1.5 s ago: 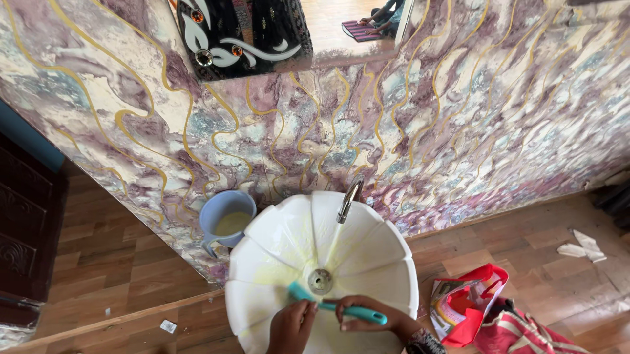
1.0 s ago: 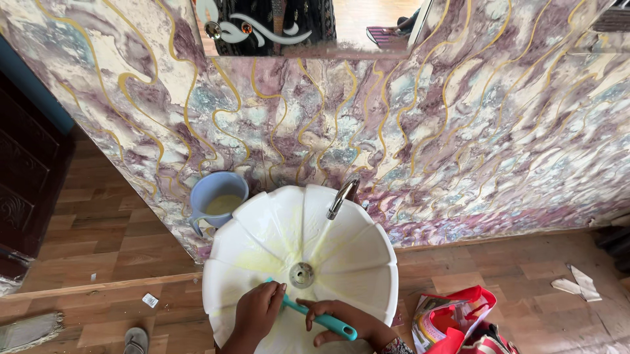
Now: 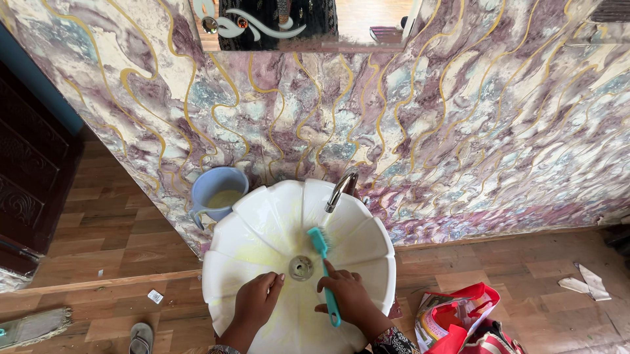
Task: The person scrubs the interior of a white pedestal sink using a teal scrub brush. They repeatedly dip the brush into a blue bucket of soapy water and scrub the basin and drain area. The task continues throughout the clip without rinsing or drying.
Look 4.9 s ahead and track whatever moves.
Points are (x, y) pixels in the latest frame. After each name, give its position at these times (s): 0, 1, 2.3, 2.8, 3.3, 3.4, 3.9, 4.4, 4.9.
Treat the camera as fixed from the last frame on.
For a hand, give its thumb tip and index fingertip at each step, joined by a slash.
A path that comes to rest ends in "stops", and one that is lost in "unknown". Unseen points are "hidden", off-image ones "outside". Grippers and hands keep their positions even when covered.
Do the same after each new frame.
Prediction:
teal scrub brush: (326, 274) (320, 293) (305, 292) (289, 296) (274, 270) (279, 275) (299, 292) (271, 272) (291, 296)
left hand: (281, 277)/(276, 286) (285, 284)/(276, 295) (316, 328)/(314, 314) (296, 329)/(290, 309) (297, 302)/(282, 290) (301, 308)/(287, 296) (304, 316)/(292, 313) (298, 295)/(281, 293) (308, 312)/(292, 314)
right hand: (316, 313)/(321, 293) (318, 326)/(320, 309) (315, 315)/(303, 286) (335, 268)/(334, 267) (333, 275)/(333, 276) stops

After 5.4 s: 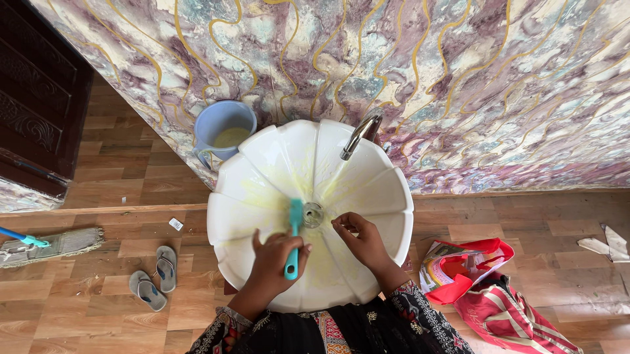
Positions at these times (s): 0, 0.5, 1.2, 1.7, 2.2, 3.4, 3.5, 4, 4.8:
teal scrub brush: (294, 238) (270, 230) (271, 243) (297, 253) (295, 232) (304, 217) (304, 237) (302, 227) (282, 247)
left hand: (308, 250)/(301, 254) (297, 244)/(286, 246) (290, 257)/(280, 261) (312, 274)/(301, 276) (306, 241)/(299, 248) (319, 240)/(309, 237) (320, 258)/(305, 256) (323, 246)/(309, 241) (293, 265)/(279, 264)
right hand: (336, 225)/(337, 224) (336, 224)/(337, 222) (337, 224)/(339, 223) (339, 220)/(340, 221) (353, 212)/(350, 212) stops

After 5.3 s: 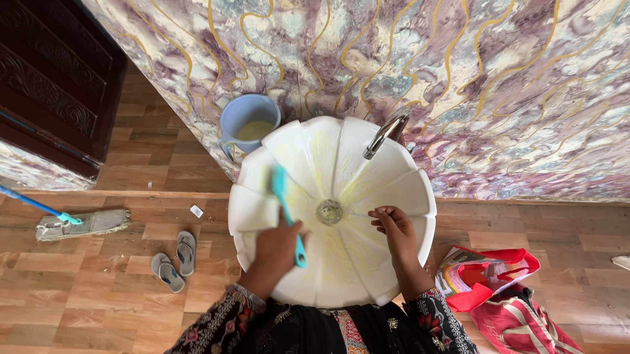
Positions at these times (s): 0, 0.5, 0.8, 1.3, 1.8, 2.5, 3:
teal scrub brush: (287, 215) (276, 231) (269, 239) (294, 243) (273, 256) (329, 241) (334, 249)
left hand: (308, 233)/(300, 225) (301, 250)/(291, 249) (295, 256)/(285, 259) (307, 253)/(297, 254) (280, 279)/(273, 274) (339, 259)/(330, 259) (345, 269)/(335, 270)

